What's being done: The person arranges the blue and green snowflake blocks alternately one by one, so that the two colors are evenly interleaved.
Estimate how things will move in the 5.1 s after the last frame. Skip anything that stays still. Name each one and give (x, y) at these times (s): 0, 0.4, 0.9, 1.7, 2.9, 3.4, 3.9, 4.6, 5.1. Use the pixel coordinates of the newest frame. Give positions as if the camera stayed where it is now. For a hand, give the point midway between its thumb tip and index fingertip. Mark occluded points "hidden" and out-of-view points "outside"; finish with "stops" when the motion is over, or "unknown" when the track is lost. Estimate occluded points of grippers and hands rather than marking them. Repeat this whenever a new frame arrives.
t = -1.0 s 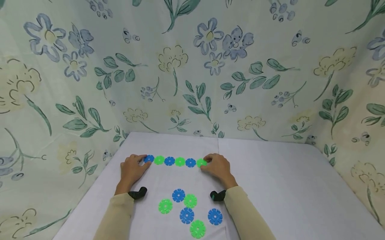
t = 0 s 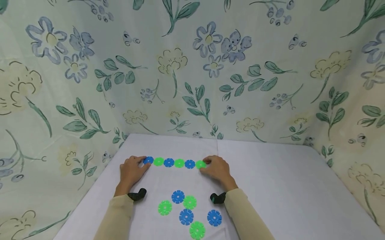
right hand: (205, 166) (205, 166) (208, 163) (213, 165) (218, 188) (218, 197) (217, 206) (217, 215) (217, 218)

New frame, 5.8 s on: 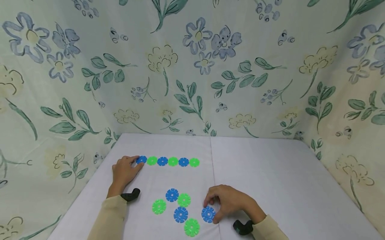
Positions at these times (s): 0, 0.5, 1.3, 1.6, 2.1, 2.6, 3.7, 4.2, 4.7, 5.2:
blue snowflake block: (209, 214) (208, 215) (209, 217) (208, 216) (207, 213) (207, 213) (205, 210) (205, 210) (205, 202) (207, 182)
right hand: (211, 216) (211, 217) (210, 218) (209, 218) (208, 215) (208, 215) (207, 212) (208, 209) (210, 200) (212, 181)

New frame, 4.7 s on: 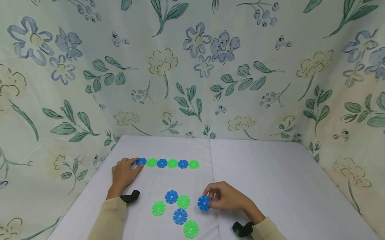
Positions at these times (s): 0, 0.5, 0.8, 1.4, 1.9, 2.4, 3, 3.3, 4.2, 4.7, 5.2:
blue snowflake block: (205, 203) (207, 184) (205, 177) (206, 162) (206, 159) (204, 160) (204, 163) stops
right hand: (209, 202) (211, 183) (211, 175) (212, 160) (210, 157) (210, 158) (210, 161) (210, 162) (212, 164) stops

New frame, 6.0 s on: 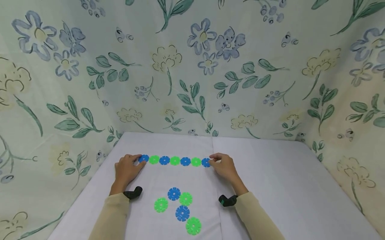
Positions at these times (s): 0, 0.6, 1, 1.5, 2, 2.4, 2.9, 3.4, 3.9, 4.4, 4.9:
right hand: (213, 160) (207, 159) (206, 163) (202, 169) (195, 178) (191, 184) (189, 190) (189, 196) (189, 198) stops

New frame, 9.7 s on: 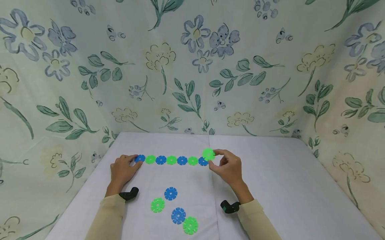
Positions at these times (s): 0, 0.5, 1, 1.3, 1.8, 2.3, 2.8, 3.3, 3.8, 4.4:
green snowflake block: (209, 155) (210, 152) (214, 153) (214, 156) (214, 159) stops
right hand: (215, 157) (217, 155) (220, 156) (220, 158) (220, 161) stops

